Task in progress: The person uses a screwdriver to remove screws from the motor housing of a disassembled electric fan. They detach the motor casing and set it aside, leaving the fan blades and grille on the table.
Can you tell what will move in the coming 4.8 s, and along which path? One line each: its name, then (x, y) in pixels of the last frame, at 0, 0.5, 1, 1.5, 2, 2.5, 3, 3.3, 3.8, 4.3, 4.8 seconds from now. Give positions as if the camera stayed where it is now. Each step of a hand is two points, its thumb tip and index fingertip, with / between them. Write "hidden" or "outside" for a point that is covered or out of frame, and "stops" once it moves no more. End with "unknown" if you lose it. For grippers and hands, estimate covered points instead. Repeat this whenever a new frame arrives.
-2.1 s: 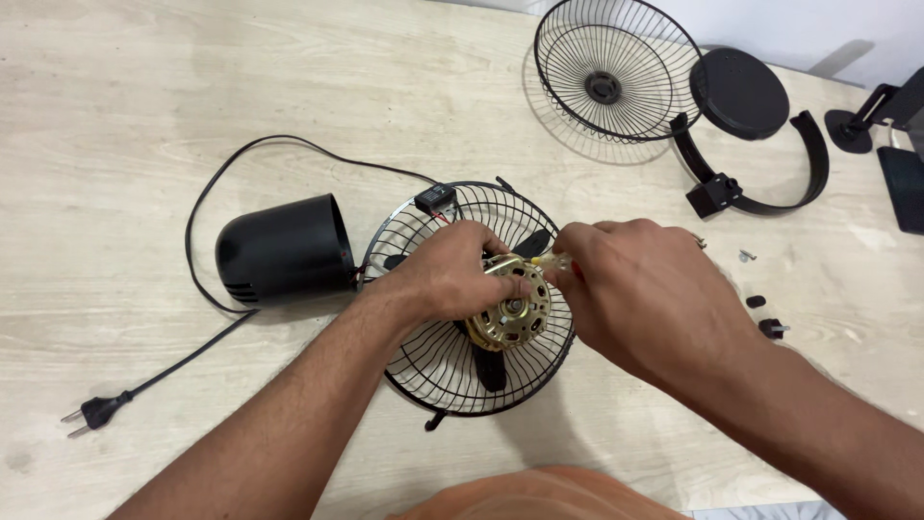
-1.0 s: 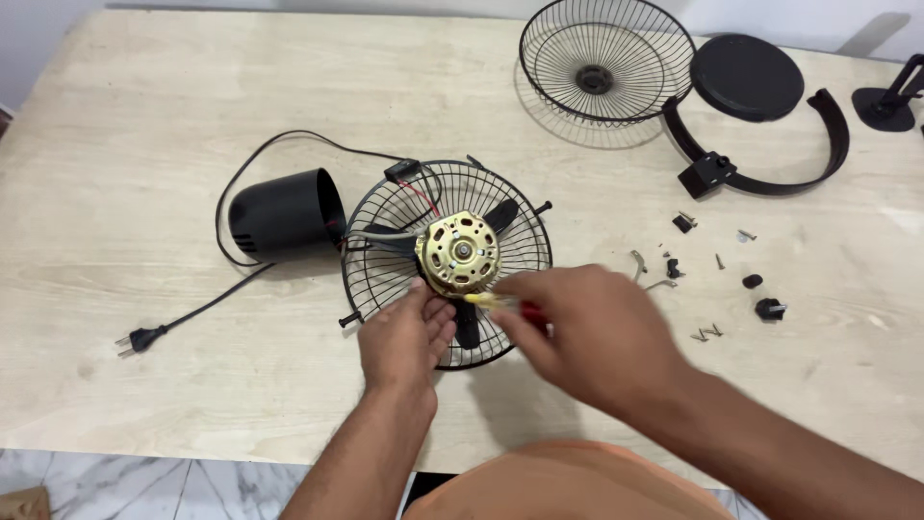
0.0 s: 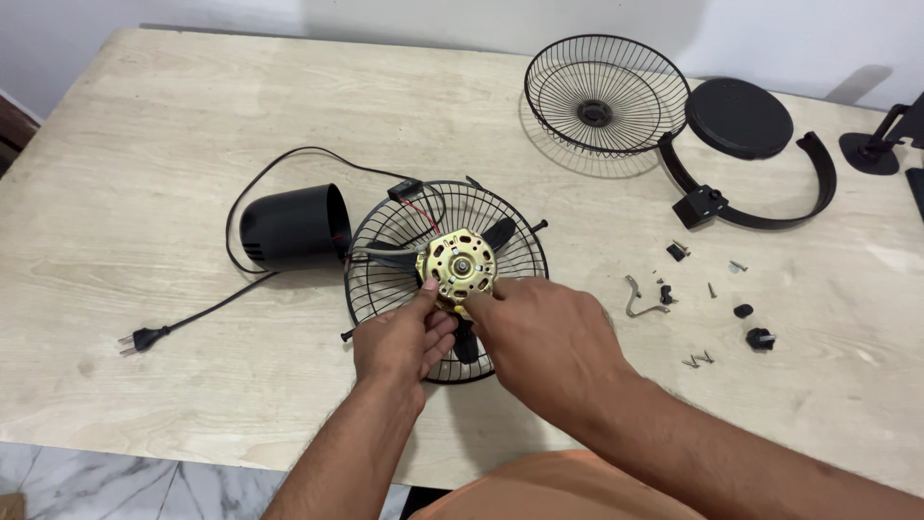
yellow and red screwdriver: (462, 311) (447, 309) (470, 311) (615, 385) (647, 305) (636, 293) (576, 325) (690, 326) (689, 309) (628, 322) (585, 314)
bent silver metal bracket: (637, 300) (637, 300) (637, 300) (637, 300) (626, 286) (572, 298) (518, 317) (515, 302) (488, 315) (506, 329) (509, 340)
small metal screw: hidden hidden hidden hidden hidden hidden (708, 325) hidden hidden hidden (541, 325)
left hand: (434, 282)/(439, 305) (424, 282)/(448, 300) (432, 278)/(452, 298) (445, 341)/(450, 368) (577, 336)/(562, 369) (533, 332)/(520, 324) (528, 322)/(514, 302) (524, 313)/(519, 285) (492, 324)/(446, 295) (509, 332)/(462, 340) (504, 340)/(448, 348)
right hand: (488, 329)/(495, 324) (487, 324)/(474, 315) (472, 327)/(477, 309) (622, 401)/(612, 382) (640, 323)/(644, 297) (598, 323)/(587, 315) (528, 349)/(517, 340) (660, 324)/(656, 322) (675, 322)/(676, 318) (591, 330)/(584, 331) (546, 326)/(535, 334)

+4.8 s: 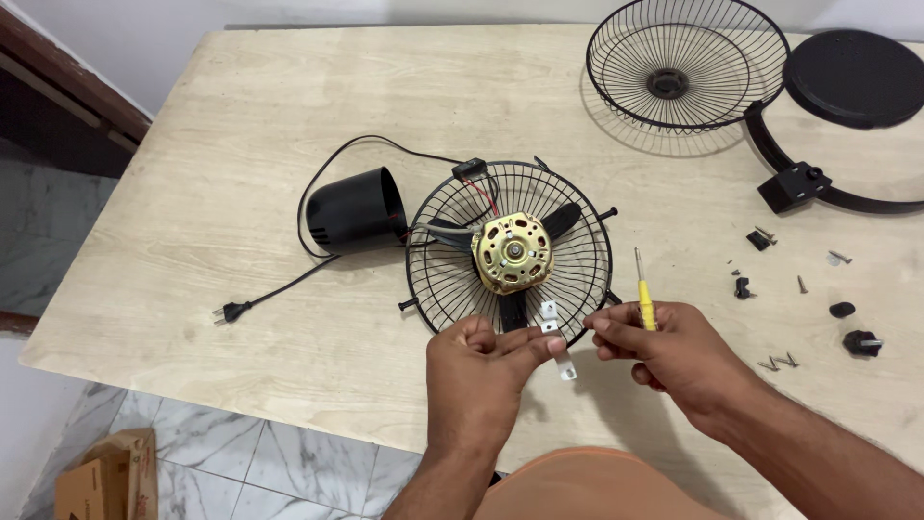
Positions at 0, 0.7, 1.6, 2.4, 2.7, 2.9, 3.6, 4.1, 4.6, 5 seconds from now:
yellow and red screwdriver: (647, 311) (589, 173) (607, 243) (578, 287) (579, 274) (579, 277) (581, 213) (582, 217) (561, 233) (528, 228)
fan motor with blades and wire grille: (511, 257) (518, 261) (515, 270) (515, 293) stops
bent silver metal bracket: (556, 339) (502, 278) (498, 248) (491, 303) (504, 292) (501, 297) (509, 271) (523, 284) (518, 306) (501, 301)
black cylindrical motor casing: (355, 212) (355, 212) (411, 163) (437, 169) stops
small metal screw: (588, 326) hidden hidden hidden hidden hidden hidden hidden hidden (438, 286)
left hand: (551, 339)/(492, 347) (495, 279)/(459, 297) (493, 237)/(456, 244) (484, 298)/(473, 274) (490, 291)/(474, 285) (491, 293)/(475, 285) (518, 302)/(508, 283) (523, 309)/(514, 288) (490, 280)/(498, 278) (469, 285)/(474, 279)
right hand: (602, 323)/(592, 331) (549, 187)/(549, 204) (573, 239)/(564, 250) (530, 311)/(521, 311) (529, 302)/(533, 308) (535, 309)/(544, 317) (523, 250)/(520, 250) (520, 255)/(531, 249) (508, 278)/(510, 279) (494, 276)/(491, 268)

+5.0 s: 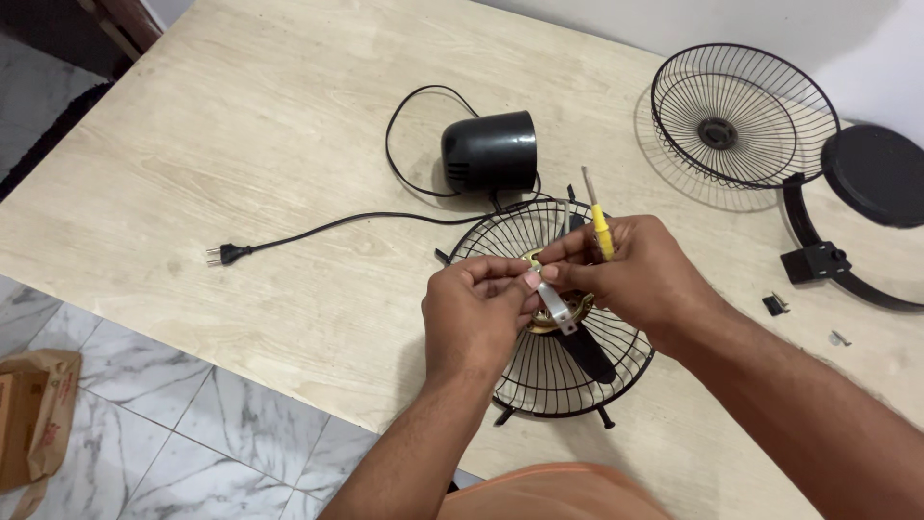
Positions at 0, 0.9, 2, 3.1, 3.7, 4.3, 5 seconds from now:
yellow and red screwdriver: (602, 235) (570, 277) (601, 241) (551, 232) (547, 236) (525, 242) (531, 230)
bent silver metal bracket: (553, 302) (536, 270) (537, 266) (558, 275) stops
left hand: (530, 277)/(531, 273) (514, 260)/(512, 262) (514, 264)/(517, 270) (515, 269)/(523, 272) (515, 264)/(522, 270) (521, 262)/(518, 273) (522, 259)/(516, 271)
right hand: (552, 274)/(547, 266) (538, 303)/(542, 279) (546, 261)/(554, 258) (556, 231)/(550, 222) (562, 235)/(554, 231) (529, 227)/(543, 217) (529, 220)/(565, 208)

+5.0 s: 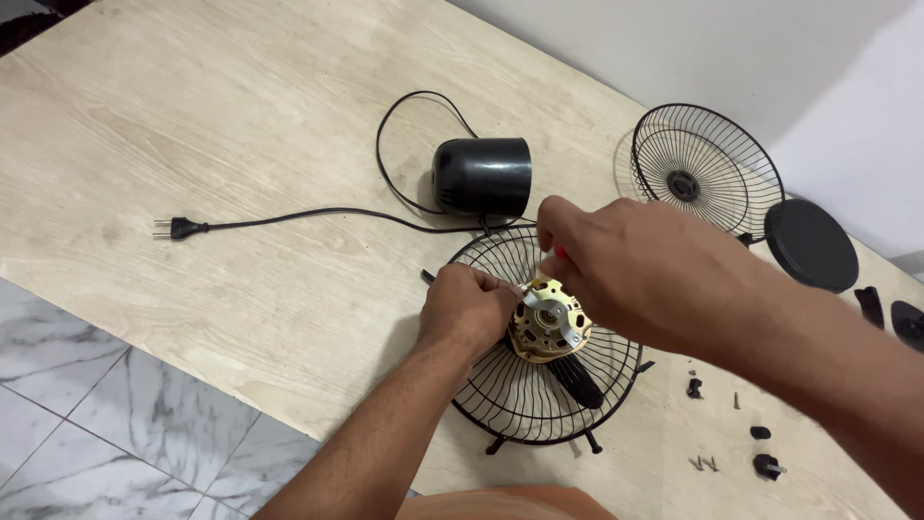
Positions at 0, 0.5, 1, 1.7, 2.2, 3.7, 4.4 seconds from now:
yellow and red screwdriver: (546, 269) (536, 265) (551, 263) (552, 248) (593, 234) (588, 251) (582, 248)
bent silver metal bracket: (556, 312) (555, 313) (555, 316) (538, 276) (544, 241) (564, 245) (567, 247)
left hand: (517, 292)/(507, 303) (515, 298)/(516, 306) (566, 342)/(524, 276) (581, 354)/(524, 263) (579, 341)/(542, 272) (577, 352)/(546, 284) (576, 355)/(547, 283)
right hand: (548, 259)/(580, 252) (532, 262)/(551, 257) (547, 257)/(561, 243) (535, 260)/(570, 252) (607, 253)/(596, 231) (593, 247)/(637, 256) (584, 249)/(607, 243)

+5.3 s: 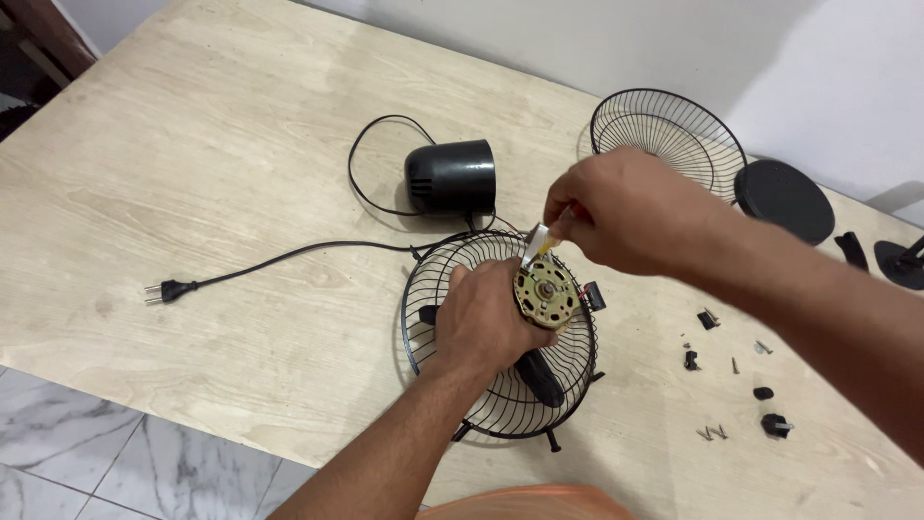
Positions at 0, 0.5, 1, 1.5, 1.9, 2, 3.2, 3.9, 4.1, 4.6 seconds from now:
bent silver metal bracket: (534, 246) (534, 247) (535, 245) (537, 245) (560, 268) (561, 269) (562, 275) (559, 287) (551, 296) (539, 292)
left hand: (557, 350)/(524, 282) (559, 354)/(525, 283) (556, 350)/(525, 286) (558, 352)/(526, 288) (549, 355)/(532, 259) (548, 354)/(535, 259) (552, 347)/(523, 259) (555, 345)/(523, 260) (555, 348)/(524, 260) (559, 320)/(516, 258)
right hand: (557, 228)/(558, 226) (551, 232)/(578, 237) (553, 217)/(587, 215) (548, 213)/(601, 215) (560, 215)/(580, 201) (559, 219)/(580, 204) (560, 210)/(576, 201) (551, 208)/(598, 213) (561, 210)/(577, 203) (555, 203)/(580, 203)

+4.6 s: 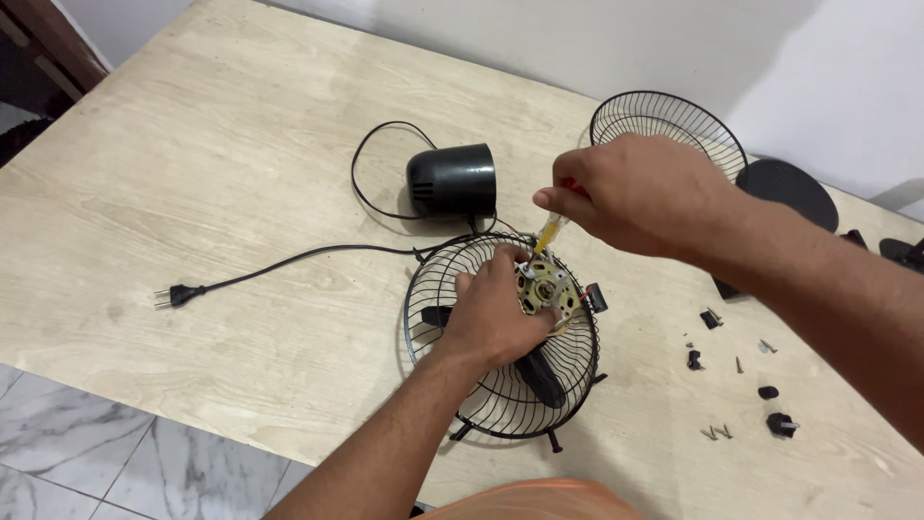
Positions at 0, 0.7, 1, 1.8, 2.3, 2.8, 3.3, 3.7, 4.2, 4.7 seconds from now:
yellow and red screwdriver: (553, 225) (553, 229) (551, 229) (552, 224) (550, 229) (555, 229) (556, 233) (551, 234) (630, 233) (767, 369)
fan motor with blades and wire grille: (525, 312) (525, 311) (526, 313) (524, 312) (524, 315) (524, 316) (524, 315) (523, 315) (522, 310) (538, 295)
bent silver metal bracket: (539, 290) (543, 280) (545, 281) (546, 279) (549, 282) (551, 284) (551, 280) (552, 282) (550, 280) (572, 264)
left hand: (559, 318)/(517, 257) (560, 311)/(521, 260) (561, 314)/(523, 265) (565, 309)/(522, 261) (565, 312)/(520, 263) (568, 315)/(522, 263) (568, 316)/(522, 263) (567, 315)/(522, 265) (568, 310)/(511, 250) (627, 335)/(626, 352)
right hand: (551, 201)/(578, 202) (547, 207)/(602, 216) (548, 200)/(581, 199) (552, 193)/(576, 196) (555, 196)/(573, 198) (547, 196)/(603, 216) (554, 205)/(599, 211) (541, 210)/(590, 217) (672, 224)/(652, 230) (774, 381)/(752, 370)

